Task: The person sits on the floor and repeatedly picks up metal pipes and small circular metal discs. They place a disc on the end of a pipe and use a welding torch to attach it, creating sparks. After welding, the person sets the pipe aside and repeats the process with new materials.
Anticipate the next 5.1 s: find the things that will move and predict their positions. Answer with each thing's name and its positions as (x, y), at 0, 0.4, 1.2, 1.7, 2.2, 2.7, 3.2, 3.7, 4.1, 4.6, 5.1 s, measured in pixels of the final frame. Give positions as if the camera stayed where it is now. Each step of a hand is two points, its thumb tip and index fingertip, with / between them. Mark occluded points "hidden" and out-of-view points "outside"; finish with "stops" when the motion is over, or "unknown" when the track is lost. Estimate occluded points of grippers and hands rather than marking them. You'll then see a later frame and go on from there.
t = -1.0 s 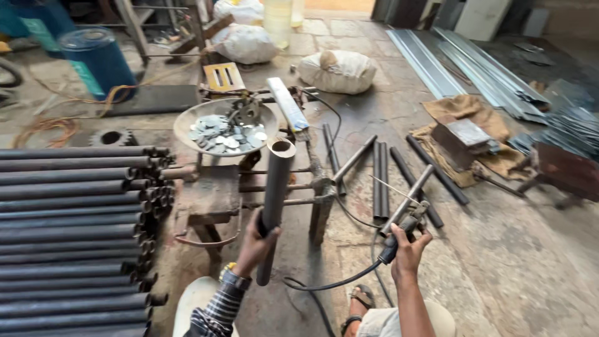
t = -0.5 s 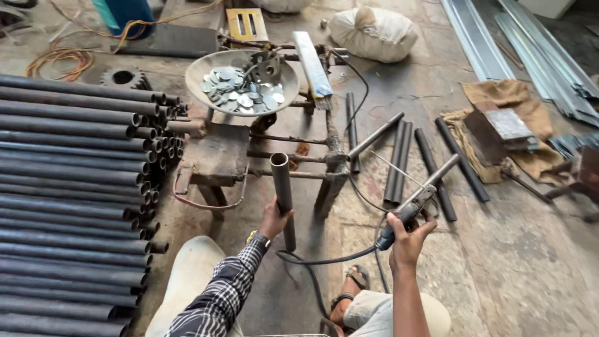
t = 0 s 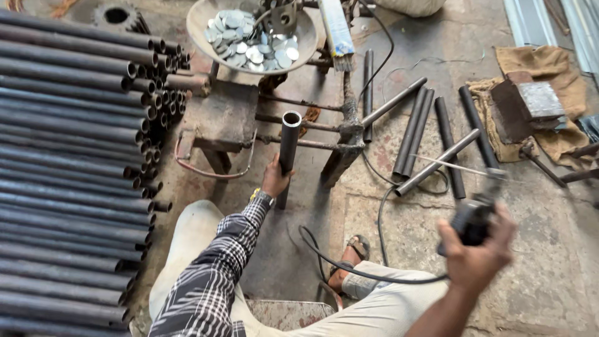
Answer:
welding electrode holder with cable: (473, 220) (424, 205) (433, 181) (495, 207) (418, 190) (406, 187) (417, 186) (416, 179) (415, 181) (416, 184) (405, 188)
left hand: (294, 172)/(284, 156) (292, 168)/(280, 153) (326, 237)/(324, 223) (311, 262)/(304, 247) (312, 266)/(306, 254) (290, 159)/(292, 158) (269, 67)/(263, 48) (273, 62)/(272, 54) (274, 53)/(275, 52) (263, 43)/(265, 37) (245, 36)/(246, 39)
right hand: (445, 222)/(488, 210) (408, 210)/(441, 192) (432, 182)/(451, 172) (512, 208)/(512, 198) (405, 190)/(430, 176) (399, 186)/(422, 173) (413, 186)/(434, 174) (414, 179)/(430, 171) (413, 180)/(429, 172) (414, 183)/(430, 175) (403, 181)/(421, 176)

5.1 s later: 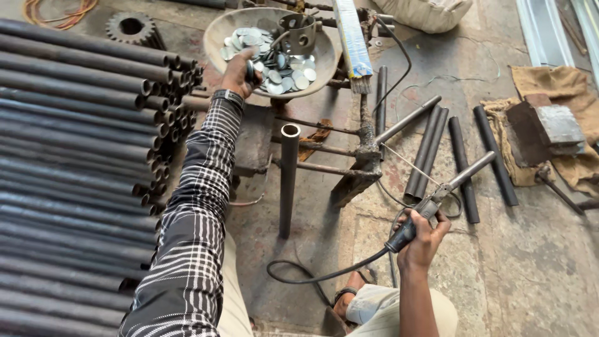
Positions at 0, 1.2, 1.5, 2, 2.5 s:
welding electrode holder with cable: (416, 220) (382, 212) (383, 211) (382, 210) (380, 206)
handful of small metal discs: (251, 71) (226, 136) (228, 137) (227, 143) hidden
small metal disc: hidden hidden hidden (248, 119) (287, 125)
left hand: (255, 51)/(256, 54) (225, 143)/(231, 128) (226, 136)/(226, 120) (258, 128)/(258, 115) (289, 132)/(293, 118)
right hand: (416, 213)/(434, 208) (370, 213)/(395, 197) (371, 211)/(396, 196) (370, 211)/(395, 195) (366, 209)/(393, 192)

